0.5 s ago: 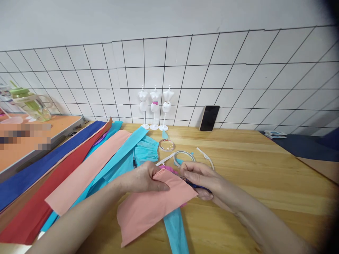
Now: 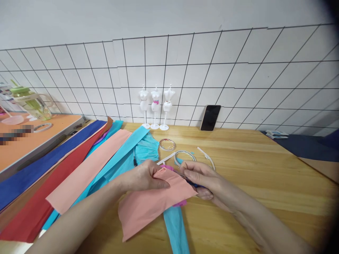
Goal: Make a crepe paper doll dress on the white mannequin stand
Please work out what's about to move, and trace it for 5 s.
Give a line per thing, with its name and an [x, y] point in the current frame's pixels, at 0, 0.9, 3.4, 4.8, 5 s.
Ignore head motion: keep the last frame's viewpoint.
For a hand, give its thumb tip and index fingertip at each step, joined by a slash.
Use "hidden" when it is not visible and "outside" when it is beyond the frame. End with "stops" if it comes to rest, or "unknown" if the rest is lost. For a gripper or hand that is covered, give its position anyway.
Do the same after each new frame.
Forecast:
folded peach crepe paper piece: [155, 202] [154, 204] [105, 165] [109, 153] [109, 151]
blue thread snips: [193, 183] [192, 186] [199, 177] [196, 179] [196, 179]
left hand: [169, 186]/[153, 182] [167, 191]/[153, 182] [114, 148]/[108, 146] [114, 157]/[110, 158] [113, 153]/[107, 158]
right hand: [182, 170]/[188, 179] [180, 173]/[186, 180] [192, 164]/[191, 174] [186, 165]/[188, 178] [187, 165]/[188, 177]

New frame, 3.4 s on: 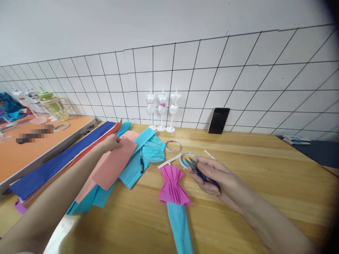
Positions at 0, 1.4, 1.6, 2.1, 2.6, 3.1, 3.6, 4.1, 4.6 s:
folded peach crepe paper piece: [114, 162] [118, 151] [119, 150] [115, 131] [202, 163] [188, 148] [189, 157] [187, 158] [188, 162]
blue thread snips: [202, 175] [198, 176] [199, 177] [208, 164] [207, 149] [206, 151] [205, 152] [214, 151] [205, 159]
left hand: [123, 148]/[118, 145] [123, 156]/[119, 156] [122, 151]/[117, 156] [114, 134]/[115, 139] [197, 165]/[205, 171] [183, 146]/[186, 149] [188, 154]/[188, 156] [181, 146]/[183, 154] [184, 148]/[186, 159]
right hand: [194, 162]/[195, 173] [189, 163]/[191, 176] [190, 163]/[191, 175] [194, 166]/[192, 169] [204, 152]/[206, 158] [193, 155]/[194, 153] [193, 155]/[199, 157] [195, 154]/[202, 152] [195, 161]/[198, 163]

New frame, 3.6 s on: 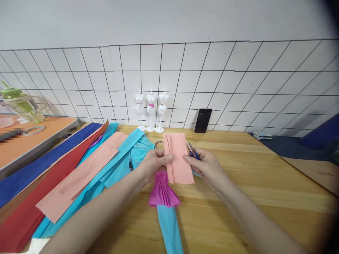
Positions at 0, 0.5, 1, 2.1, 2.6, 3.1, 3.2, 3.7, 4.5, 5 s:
folded peach crepe paper piece: [178, 158] [176, 160] [177, 164] [163, 244] [160, 241] [98, 228] [99, 232] [143, 231] [132, 229] [157, 230]
blue thread snips: [193, 152] [201, 150] [193, 160] [203, 226] [205, 236] [198, 214] [193, 215] [184, 221] [197, 195] [190, 195]
white mannequin stand with pink and blue dress: [166, 211] [166, 211] [166, 211] [166, 211] [166, 211] [166, 211] [166, 211] [166, 211] [182, 184] [178, 184]
left hand: [177, 155]/[177, 157] [171, 147]/[172, 155] [173, 150]/[175, 161] [141, 218]/[142, 211] [138, 232]/[138, 222] [105, 183]/[101, 187] [117, 188]/[114, 194] [157, 189]/[153, 197] [163, 189]/[162, 190] [184, 202]/[183, 206]
right hand: [182, 155]/[187, 158] [184, 154]/[190, 152] [184, 163]/[187, 164] [189, 234]/[200, 234] [192, 246]/[202, 249] [183, 222]/[182, 218] [180, 222]/[179, 219] [168, 229]/[174, 232] [182, 196]/[184, 178] [177, 195]/[176, 179]

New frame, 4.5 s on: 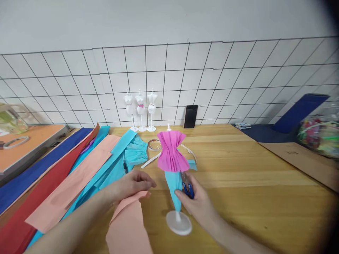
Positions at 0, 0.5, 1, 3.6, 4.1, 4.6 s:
folded peach crepe paper piece: [129, 227] [152, 224] [150, 239] [108, 212] stops
blue thread snips: [188, 186] [181, 185] [172, 200] [186, 188] stops
white mannequin stand with pink and blue dress: [174, 178] [169, 178] [158, 197] stops
left hand: [156, 184]/[156, 186] [175, 193]/[176, 197] [170, 213]/[174, 218] [140, 158]/[141, 162] [120, 170]/[122, 171] [111, 181]/[113, 180]
right hand: [174, 188]/[176, 172] [169, 189]/[168, 173] [161, 213]/[157, 193] unknown

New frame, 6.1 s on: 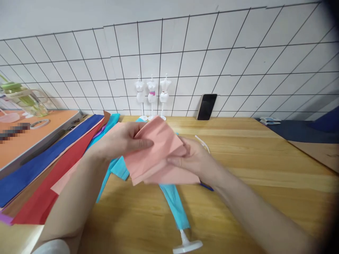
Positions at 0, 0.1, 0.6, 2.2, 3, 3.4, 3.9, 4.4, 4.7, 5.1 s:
folded peach crepe paper piece: [158, 154] [160, 146] [165, 149] [110, 190] stops
blue thread snips: [206, 186] [206, 186] [206, 186] [196, 180] [206, 184] [206, 184] [206, 184] [206, 184] [200, 181] [194, 178]
white mannequin stand with pink and blue dress: [169, 194] [169, 194] [169, 194] [169, 194] [168, 189] [165, 187] [176, 166] [166, 161] [163, 157] [162, 157]
left hand: [151, 144]/[150, 143] [155, 136]/[154, 136] [157, 136]/[157, 135] [144, 195]/[156, 189] [181, 199]/[177, 215] [180, 200]/[179, 218] [180, 173]/[169, 185] [172, 168]/[166, 176] [169, 166]/[170, 173] [165, 166]/[170, 169]
right hand: [168, 161]/[162, 147] [171, 151]/[170, 146] [182, 148]/[180, 144] [199, 179]/[197, 182] [173, 203]/[182, 212] [169, 206]/[176, 214] [170, 178]/[174, 184] [175, 175]/[172, 174] [190, 176]/[187, 179] [202, 182]/[190, 177]

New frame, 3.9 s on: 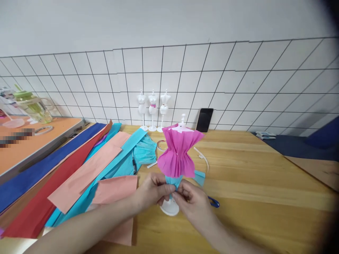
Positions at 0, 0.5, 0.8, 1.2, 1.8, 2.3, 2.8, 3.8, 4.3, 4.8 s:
blue thread snips: [212, 201] [212, 201] [203, 196] [193, 191] [185, 195] [167, 181] [166, 180] [163, 179] [159, 180] [155, 184]
white mannequin stand with pink and blue dress: [174, 178] [166, 172] [164, 169] [163, 168] [154, 182] [156, 183] [158, 181] [150, 164] [162, 165] [159, 165]
left hand: [179, 185]/[168, 198] [171, 180]/[166, 189] [169, 178]/[169, 185] [165, 177]/[169, 182] [158, 197]/[164, 201] [165, 195]/[164, 207] [157, 189]/[158, 212] [160, 197]/[158, 206] [157, 193]/[153, 202] [158, 193]/[149, 201]
right hand: [169, 191]/[173, 198] [174, 188]/[171, 187] [189, 190]/[186, 193] [202, 196]/[190, 191] [185, 193]/[186, 199] [159, 184]/[167, 190] [157, 182]/[166, 186] [158, 183]/[161, 183] [159, 181]/[169, 188] [158, 183]/[166, 191]

